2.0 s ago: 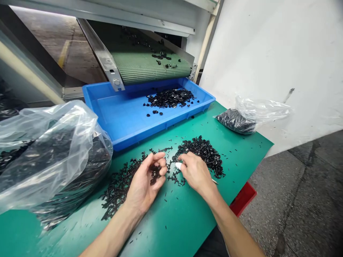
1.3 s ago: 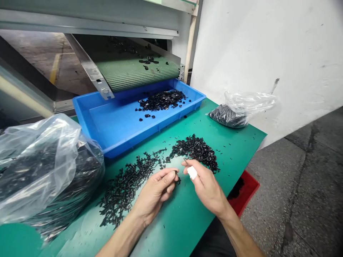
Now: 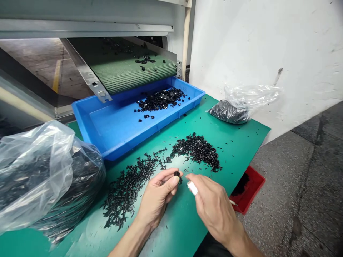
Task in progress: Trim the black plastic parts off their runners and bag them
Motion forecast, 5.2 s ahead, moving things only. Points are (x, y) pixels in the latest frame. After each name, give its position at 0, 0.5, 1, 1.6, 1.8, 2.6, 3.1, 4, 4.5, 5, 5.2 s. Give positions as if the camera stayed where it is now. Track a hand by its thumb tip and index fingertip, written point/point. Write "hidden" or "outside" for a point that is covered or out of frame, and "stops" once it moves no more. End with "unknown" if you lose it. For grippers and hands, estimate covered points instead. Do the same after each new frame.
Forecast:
white-handled trimming knife: (208, 189) (203, 195) (193, 162) (195, 175) (195, 179) (201, 190) (194, 183) (193, 179) (204, 189) (199, 191) (195, 179)
small round black plastic part: hidden hidden hidden (170, 171) (174, 173) (173, 178) (172, 175) (173, 172) (174, 173) (172, 173) (169, 171)
left hand: (180, 176)/(178, 170) (178, 177)/(177, 173) (156, 164)/(158, 158) (169, 167)/(169, 169) (172, 170)/(174, 174) (175, 179)/(171, 179) (173, 176)/(173, 175) (171, 170)/(173, 167) (173, 172)/(174, 172) (172, 173)/(172, 172) (171, 170)/(171, 171)
right hand: (199, 187)/(184, 180) (187, 183)/(178, 186) (177, 160)/(170, 159) (179, 174)/(171, 174) (187, 176)/(170, 174) (188, 185)/(176, 181) (186, 183)/(182, 193) (188, 180)/(168, 170) (187, 184)/(177, 173) (182, 182)/(175, 179) (188, 176)/(180, 181)

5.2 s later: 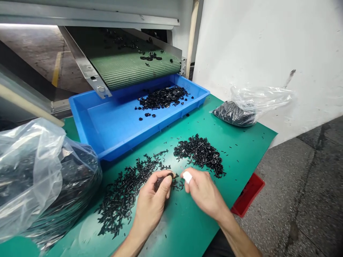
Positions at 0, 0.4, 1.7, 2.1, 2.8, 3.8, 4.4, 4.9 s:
white-handled trimming knife: (198, 186) (200, 161) (212, 196) (202, 174) (196, 175) (205, 199) (201, 181) (198, 177)
handful of small black parts: hidden (166, 183) hidden hidden (164, 190) hidden hidden (168, 191)
small round black plastic part: hidden hidden hidden hidden (174, 166) (175, 178) (171, 175) hidden
left hand: (173, 175)/(173, 175) (168, 173)/(172, 168) (178, 182)/(180, 178) (172, 177)/(177, 173) (167, 169)/(172, 174) (173, 178)/(177, 175) (172, 176)/(176, 176) (168, 171)/(174, 178)
right hand: (191, 181)/(182, 186) (181, 155)/(175, 156) (189, 187)/(179, 181) (192, 166)/(185, 171) (182, 167)/(175, 168) (189, 191)/(178, 179) (192, 173)/(182, 174) (184, 167)/(178, 168)

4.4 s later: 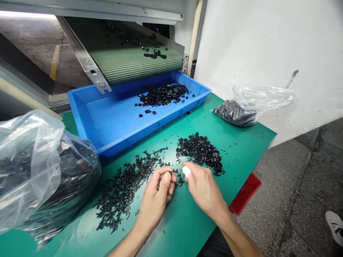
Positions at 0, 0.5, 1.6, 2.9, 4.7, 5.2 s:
white-handled trimming knife: (199, 178) (197, 175) (203, 200) (204, 177) hidden (220, 204)
large clear bag of black parts: (47, 175) (47, 175) (47, 175) (47, 175) hidden (42, 186)
small round black plastic part: hidden (175, 165) (174, 177) hidden hidden hidden
left hand: (171, 173)/(175, 174) (167, 168)/(173, 176) (172, 174)/(178, 178) (175, 174)/(177, 176) unknown
right hand: (191, 171)/(181, 172) (183, 164)/(177, 166) (187, 191)/(176, 179) (196, 169)/(188, 174) unknown

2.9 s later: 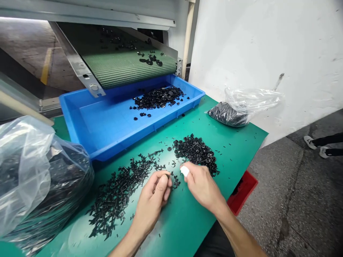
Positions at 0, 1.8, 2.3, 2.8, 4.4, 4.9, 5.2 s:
white-handled trimming knife: (199, 178) hidden (215, 205) (219, 206) (191, 196) (208, 215) (210, 213)
large clear bag of black parts: (43, 182) hidden (30, 195) (30, 186) stops
small round black plastic part: hidden hidden (190, 191) (196, 195) hidden (173, 200) (175, 200)

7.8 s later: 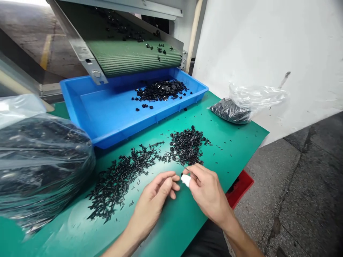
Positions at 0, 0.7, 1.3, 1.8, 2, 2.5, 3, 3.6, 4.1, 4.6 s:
white-handled trimming knife: (204, 181) (207, 191) (206, 193) (198, 196) (202, 183) (201, 181) (202, 192) (200, 193) (192, 185) (194, 172)
small round black plastic part: (182, 175) (174, 181) (173, 181) (172, 182) hidden hidden hidden hidden hidden hidden
small round black plastic part: hidden hidden hidden hidden hidden (178, 170) (171, 176) (170, 178) (169, 178) hidden
left hand: (174, 179)/(178, 175) (173, 181)/(178, 177) (171, 178)/(178, 177) (173, 181)/(174, 180) (170, 178)/(173, 177) (170, 176)/(173, 173) (168, 177)/(172, 173) (167, 176)/(171, 176) (171, 178)/(172, 177) (164, 174)/(168, 172)
right hand: (191, 176)/(183, 178) (189, 187)/(179, 187) (187, 187)/(181, 194) (183, 187)/(177, 194) (192, 174)/(186, 179) (187, 174)/(178, 170) (187, 185)/(176, 181) (181, 185)/(174, 180) (184, 184)/(179, 194) (181, 165)/(175, 164)

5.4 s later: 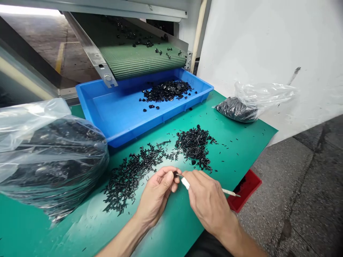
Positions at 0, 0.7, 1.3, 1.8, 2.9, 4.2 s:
white-handled trimming knife: (209, 186) (204, 193) (202, 194) (199, 189) (206, 190) (209, 196)
left hand: (174, 172)/(178, 171) (176, 178)/(171, 174) (176, 180)/(171, 177) (179, 180)/(177, 179) (169, 168)/(173, 167) (186, 184)/(190, 180)
right hand: (190, 181)/(183, 187) (189, 188)/(177, 185) (189, 188)/(176, 179) (192, 185)/(187, 196) (192, 182)/(186, 186) (196, 187)/(183, 183)

